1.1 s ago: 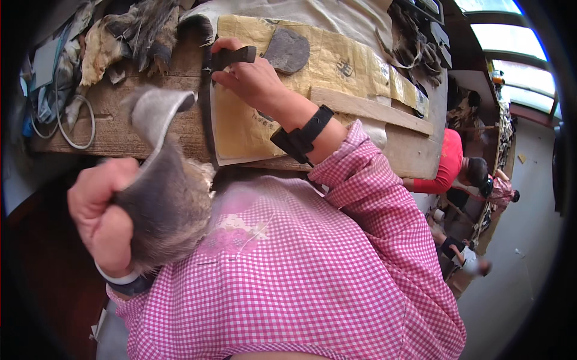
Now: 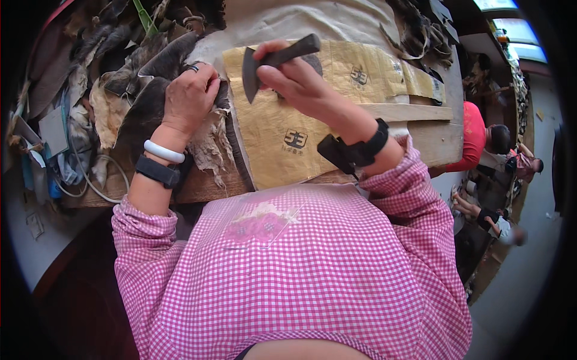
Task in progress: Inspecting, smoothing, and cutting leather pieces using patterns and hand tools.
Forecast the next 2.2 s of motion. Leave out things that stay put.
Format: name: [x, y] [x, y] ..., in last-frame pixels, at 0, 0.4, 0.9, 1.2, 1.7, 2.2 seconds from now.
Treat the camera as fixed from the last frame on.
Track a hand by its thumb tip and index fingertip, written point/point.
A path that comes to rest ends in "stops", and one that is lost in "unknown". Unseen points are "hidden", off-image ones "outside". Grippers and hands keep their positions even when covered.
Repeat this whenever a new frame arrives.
dark broad-bladed leather knife: [273, 61] [247, 64] [240, 63] [240, 71] [242, 70] [236, 55]
right hand: [258, 74]/[255, 61] [238, 77]/[234, 66] [231, 77]/[227, 64] [231, 85]/[225, 77] [235, 88]/[231, 80] [227, 72]/[224, 62]

